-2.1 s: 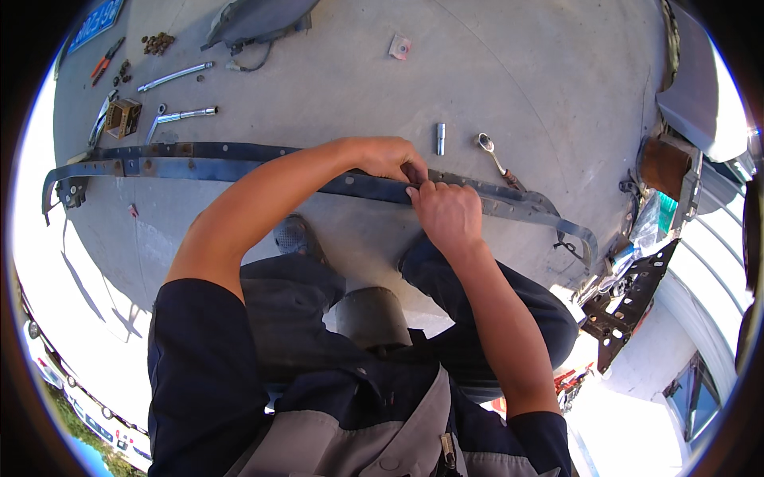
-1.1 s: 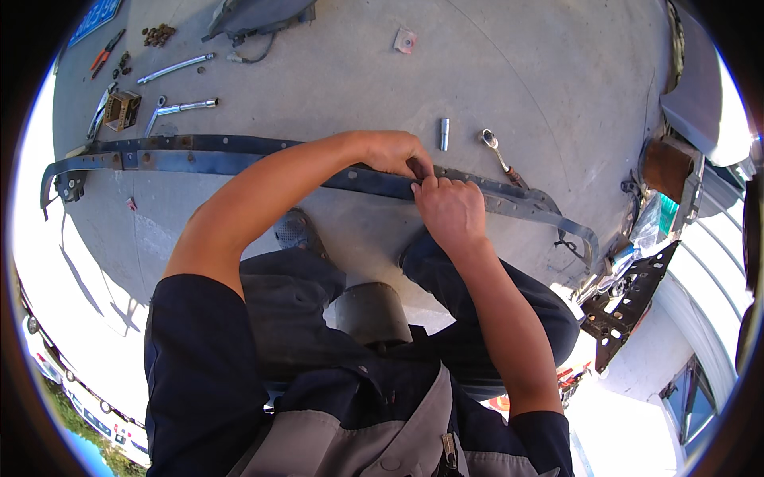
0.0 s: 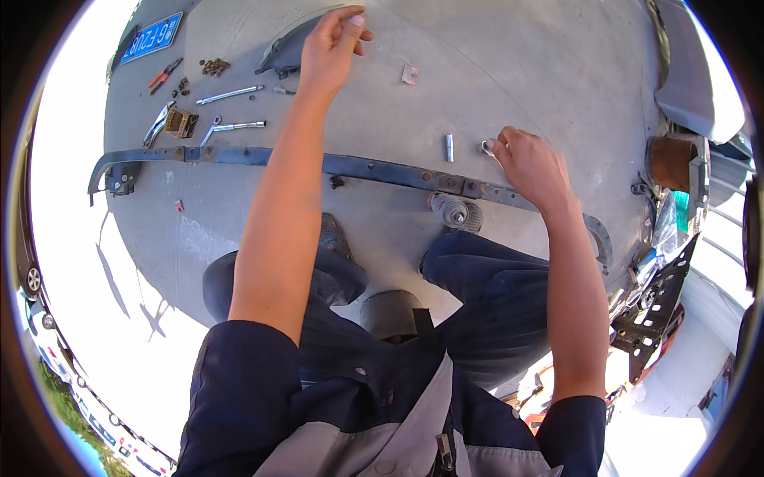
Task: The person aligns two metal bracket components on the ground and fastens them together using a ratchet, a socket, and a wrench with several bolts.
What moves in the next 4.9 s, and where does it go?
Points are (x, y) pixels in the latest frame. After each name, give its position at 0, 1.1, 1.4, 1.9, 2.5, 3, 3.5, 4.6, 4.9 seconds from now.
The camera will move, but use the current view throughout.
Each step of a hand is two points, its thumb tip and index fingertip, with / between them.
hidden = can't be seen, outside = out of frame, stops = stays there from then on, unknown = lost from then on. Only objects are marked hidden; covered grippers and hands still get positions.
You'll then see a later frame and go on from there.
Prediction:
ratchet with black and red handle: (489, 150) (489, 150) (489, 150) (489, 150) (489, 150) (503, 143) (545, 101) (514, 214) (500, 152)
chrome deep socket: (449, 148) (449, 148) (449, 148) (449, 148) (449, 148) (443, 149) (472, 81) (495, 149) (534, 138)
left hand: (350, 34)/(354, 24) (193, 122)/(186, 128) (189, 109)/(184, 110) (252, 117)/(247, 122) (405, 129)/(416, 120) (432, 149)/(436, 144) (475, 80)/(468, 72) (168, 132)/(178, 130) (209, 189)/(199, 182)
right hand: (491, 143)/(505, 151) (528, 161)/(527, 145) (522, 160)/(520, 148) (516, 137)/(512, 127) (507, 160)/(509, 152) (496, 162)/(496, 155) (525, 125)/(521, 121) (526, 201)/(521, 156) (543, 171)/(554, 145)

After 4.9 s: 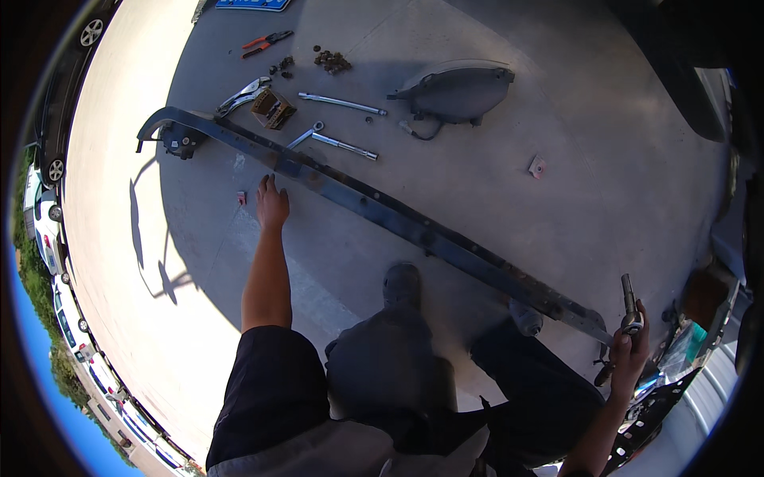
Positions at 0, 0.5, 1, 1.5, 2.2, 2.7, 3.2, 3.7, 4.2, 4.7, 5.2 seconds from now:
ratchet with black and red handle: (623, 342) (609, 325) (629, 344) (602, 353) (603, 344) (610, 349) (606, 351) (607, 351) (609, 350) (612, 341) (601, 347)
chrome deep socket: (628, 293) (598, 283) (599, 307) (566, 313) stops
silver combination wrench: (300, 140) (289, 148) (286, 222) (285, 226) (306, 247) (402, 293) (558, 257) (554, 248) (536, 256) (536, 266) (532, 267)
left hand: (280, 190)/(271, 177) (278, 179)/(270, 171) (279, 240)/(272, 237) (285, 236)/(275, 227) (293, 252)/(298, 249) (412, 251)/(427, 231) (558, 257)/(560, 248) (555, 262)/(571, 257) (549, 274)/(552, 269) (548, 291)/(539, 283) (558, 303)/(546, 288)
right hand: (625, 331)/(638, 303) (613, 322)/(615, 292) (596, 345)/(608, 317) (566, 342)/(579, 320) (571, 334)/(583, 314) (565, 323)/(581, 302) (559, 325)/(573, 305) (560, 329)/(574, 311) (564, 330)/(578, 313) stops

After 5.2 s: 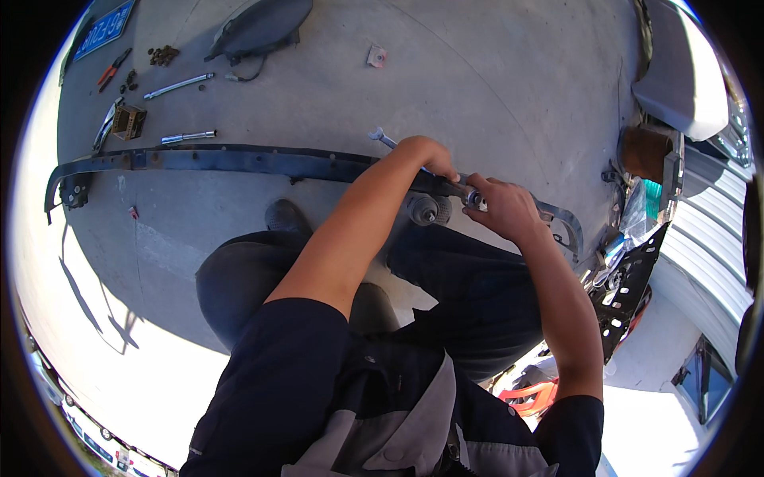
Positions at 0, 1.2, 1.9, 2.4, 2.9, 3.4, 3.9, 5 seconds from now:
ratchet with black and red handle: (507, 206) (502, 199) (501, 215) (509, 147) (497, 139) (506, 147) (521, 180) (520, 166)
silver combination wrench: (407, 155) (412, 150) (429, 143) (430, 151) (428, 151) (415, 148) stops

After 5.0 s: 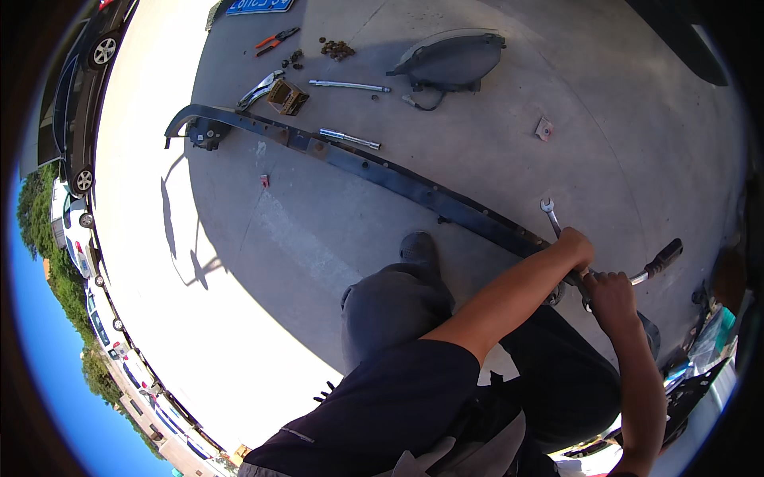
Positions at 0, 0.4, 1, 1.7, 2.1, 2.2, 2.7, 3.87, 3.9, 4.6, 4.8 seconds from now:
ratchet with black and red handle: (637, 279) (602, 304) (635, 295) (632, 269) (633, 270) (631, 264) (629, 256) (630, 267) (630, 297) (598, 325) (634, 262)
silver combination wrench: (560, 234) (555, 233) (552, 235) (544, 235) stops
right hand: (592, 299)/(592, 283) (578, 306)/(586, 284) (588, 301)/(591, 282) (590, 298)/(589, 282) (585, 301)/(588, 285) (588, 299)/(589, 283) (591, 293)/(589, 285) (584, 301)/(587, 280) (581, 303)/(588, 283) (573, 308)/(583, 294) (590, 295)/(588, 284)

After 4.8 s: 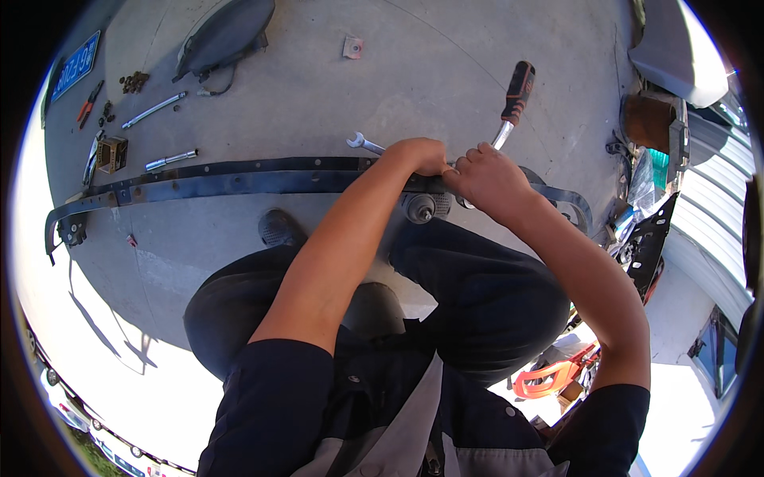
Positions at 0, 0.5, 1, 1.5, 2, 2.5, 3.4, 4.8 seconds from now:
ratchet with black and red handle: (503, 135) (518, 174) (500, 205) (494, 212) (493, 229) (494, 208) (511, 151) (498, 133)
right hand: (467, 190)/(458, 180) (466, 199)/(465, 186) (464, 205)/(461, 190) (453, 212)/(456, 191) (451, 215)/(453, 202) (454, 210)/(455, 188) (465, 196)/(457, 181) (474, 186)/(459, 178)

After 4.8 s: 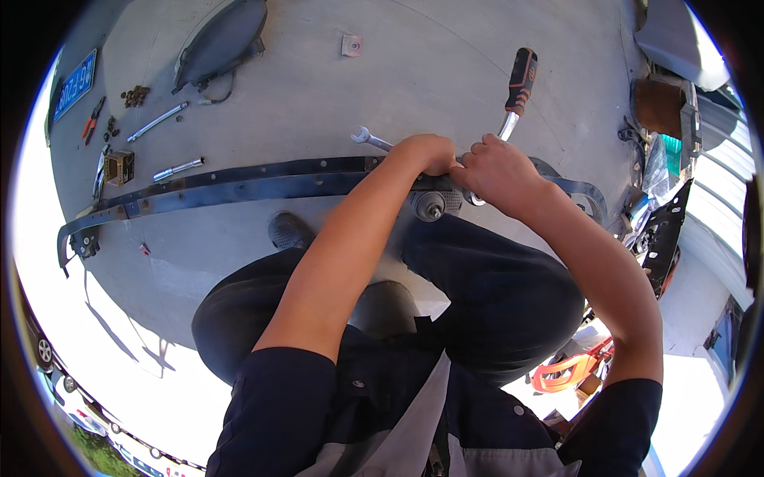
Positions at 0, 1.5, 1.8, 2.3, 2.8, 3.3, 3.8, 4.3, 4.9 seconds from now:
ratchet with black and red handle: (507, 126) (485, 124) (479, 131) stops
silver combination wrench: (400, 151) (402, 144) (418, 134) (425, 133) (405, 155) (411, 140) (366, 150) (344, 150) (314, 148)
left hand: (447, 173)/(440, 174) (420, 167)/(418, 166) (420, 160)/(414, 150) (422, 151)/(420, 145) (404, 162)/(397, 159) (420, 156)/(407, 151) (374, 158)/(367, 154) (355, 160)/(349, 158) (333, 160)/(322, 145)
right hand: (485, 182)/(470, 174) (447, 144)/(441, 123) (436, 148)/(440, 127) (431, 159)/(430, 159) (430, 160)/(423, 162) (424, 161)/(422, 164) (425, 162)/(423, 164) (425, 160)/(428, 160) (414, 204)/(414, 181)

